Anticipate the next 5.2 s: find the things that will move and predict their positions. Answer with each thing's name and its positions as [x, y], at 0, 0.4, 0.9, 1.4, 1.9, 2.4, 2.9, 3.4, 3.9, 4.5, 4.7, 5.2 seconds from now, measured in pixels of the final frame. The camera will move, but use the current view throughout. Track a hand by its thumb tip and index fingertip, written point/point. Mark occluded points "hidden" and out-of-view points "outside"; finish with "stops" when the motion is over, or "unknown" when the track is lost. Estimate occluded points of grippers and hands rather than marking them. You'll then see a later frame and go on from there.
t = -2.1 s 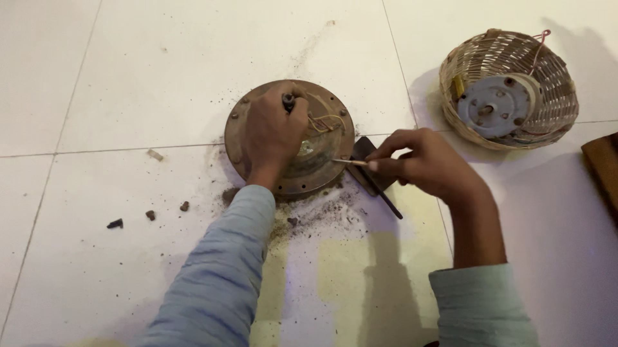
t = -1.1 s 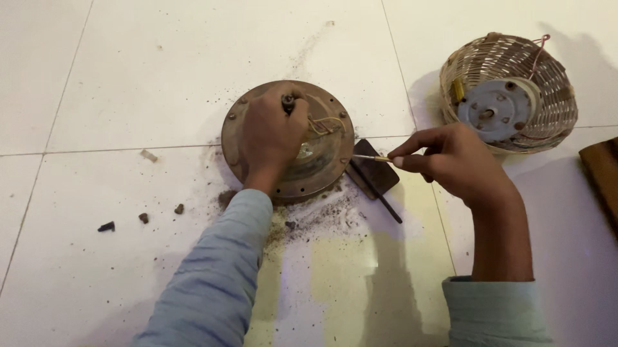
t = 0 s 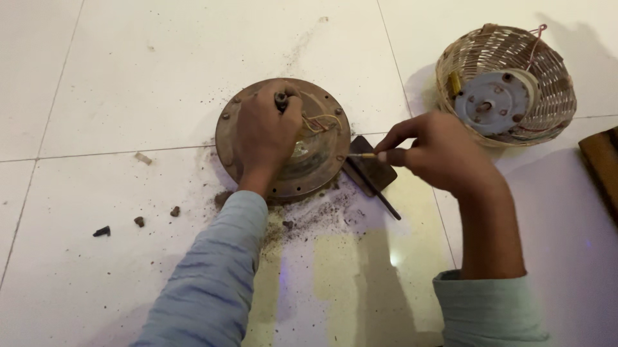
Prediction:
small yellow screwdriver: [380, 156] [379, 152] [375, 151] [378, 155] [377, 157] [382, 152] [380, 156] [365, 163] [379, 156] [364, 162] [383, 153] [375, 157]

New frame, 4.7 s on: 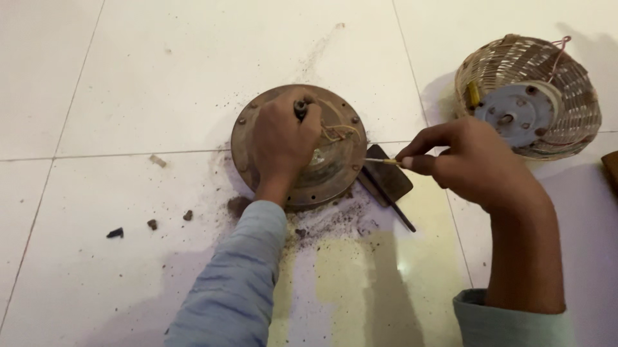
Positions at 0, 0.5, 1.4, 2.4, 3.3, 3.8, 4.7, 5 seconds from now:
small yellow screwdriver: [400, 163] [391, 166] [394, 168] [394, 167] [413, 187] [424, 199] stops
long black loop-handled screwdriver: [386, 197] [386, 197] [386, 197] [386, 197] [386, 197] [403, 193] [451, 112] [408, 119]
brown piece of sandpaper: [386, 176] [386, 176] [386, 176] [386, 176] [386, 176] [373, 204] stops
left hand: [312, 103]/[313, 102] [313, 104]/[313, 102] [312, 103]/[313, 103] [311, 104]/[312, 101] [324, 98]/[316, 104] [327, 96]/[319, 106] stops
right hand: [395, 167]/[393, 163] [393, 168]/[393, 164] [397, 169]/[398, 164] [390, 173]/[392, 168] [397, 176]/[404, 162] [396, 173]/[398, 188] [597, 77]/[507, 115] [555, 78]/[469, 114]

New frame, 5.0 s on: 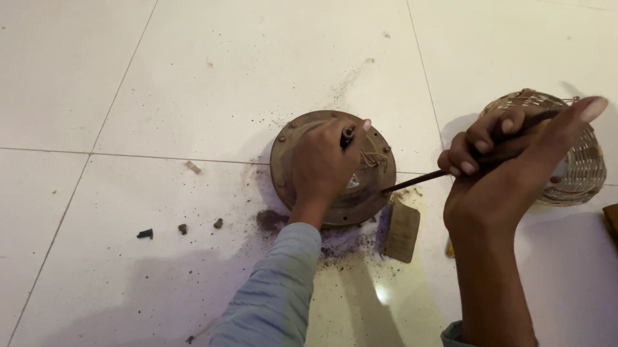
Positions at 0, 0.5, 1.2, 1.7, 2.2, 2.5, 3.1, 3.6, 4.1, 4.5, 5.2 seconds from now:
long black loop-handled screwdriver: [478, 160] [475, 159] [483, 155] [452, 141] [430, 149] [453, 155] [481, 157] [462, 138] [471, 157] [453, 147] [474, 164]
left hand: [366, 123]/[353, 135] [366, 122]/[354, 136] [369, 124]/[353, 138] [370, 119]/[351, 147] [367, 116]/[359, 142] [368, 116]/[360, 144] [367, 119]/[356, 148] [370, 121]/[352, 148] [369, 121]/[361, 135] [370, 118]/[356, 147] [372, 116]/[358, 149]
right hand: [596, 138]/[504, 157] [592, 141]/[497, 152] [582, 83]/[521, 145] [522, 78]/[488, 136] [509, 94]/[476, 150] [554, 88]/[506, 152] [562, 95]/[543, 152] [569, 84]/[502, 140] [583, 93]/[514, 151] [562, 90]/[483, 151] [600, 121]/[520, 179]

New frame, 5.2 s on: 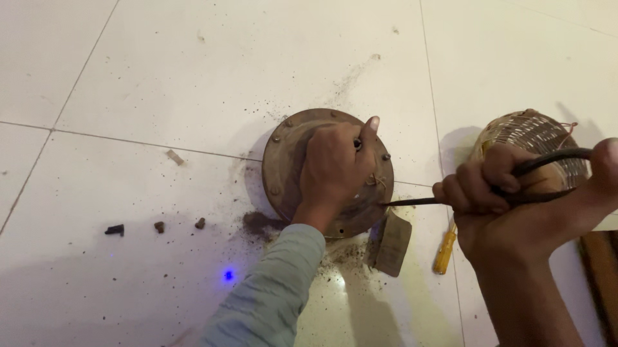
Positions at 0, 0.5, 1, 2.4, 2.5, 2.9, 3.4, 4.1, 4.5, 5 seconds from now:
long black loop-handled screwdriver: [488, 198] [495, 225] [480, 185] [485, 184] [478, 185] [475, 188] [477, 189] [499, 192] [491, 177] [502, 183]
right hand: [611, 164]/[517, 206] outside/[529, 230] [536, 122]/[504, 158] [582, 118]/[522, 167] [576, 117]/[515, 167] [562, 118]/[519, 170] [574, 120]/[522, 167] outside/[545, 195] [603, 118]/[536, 171] outside/[549, 168]

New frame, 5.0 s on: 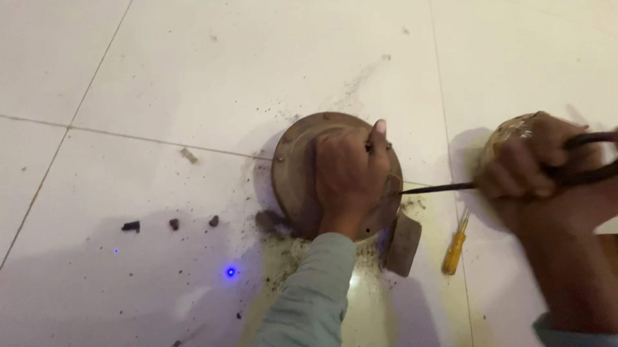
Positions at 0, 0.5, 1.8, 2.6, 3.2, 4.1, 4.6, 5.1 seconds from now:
long black loop-handled screwdriver: [512, 182] [495, 207] [525, 243] [522, 229] [513, 236] [481, 209] [471, 185] [492, 184]
left hand: [382, 122]/[373, 153] [377, 124]/[364, 153] [355, 137]/[353, 126] [373, 130]/[351, 153] [376, 143]/[355, 148] [359, 128]/[351, 129] stops
right hand: outside/[559, 168] outside/[557, 207] outside/[604, 251] outside/[595, 225] outside/[574, 247] [573, 166]/[552, 186] outside/[531, 164] [598, 150]/[548, 192]

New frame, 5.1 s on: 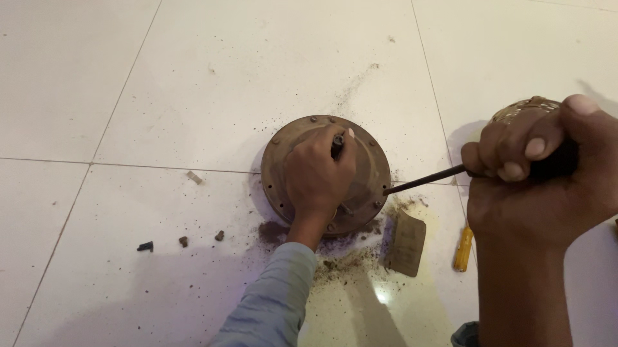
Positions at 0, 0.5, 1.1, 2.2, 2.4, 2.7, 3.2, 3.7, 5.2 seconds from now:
long black loop-handled screwdriver: [478, 166] [470, 172] [466, 173] [459, 176] [473, 179] [435, 203] [467, 195] [469, 196] [471, 186]
right hand: [574, 116]/[534, 166] [561, 111]/[527, 165] [556, 116]/[519, 168] [537, 117]/[482, 170] [576, 123]/[499, 169] [516, 139]/[461, 176] [561, 156]/[493, 197] [570, 156]/[494, 198] [544, 140]/[496, 182]

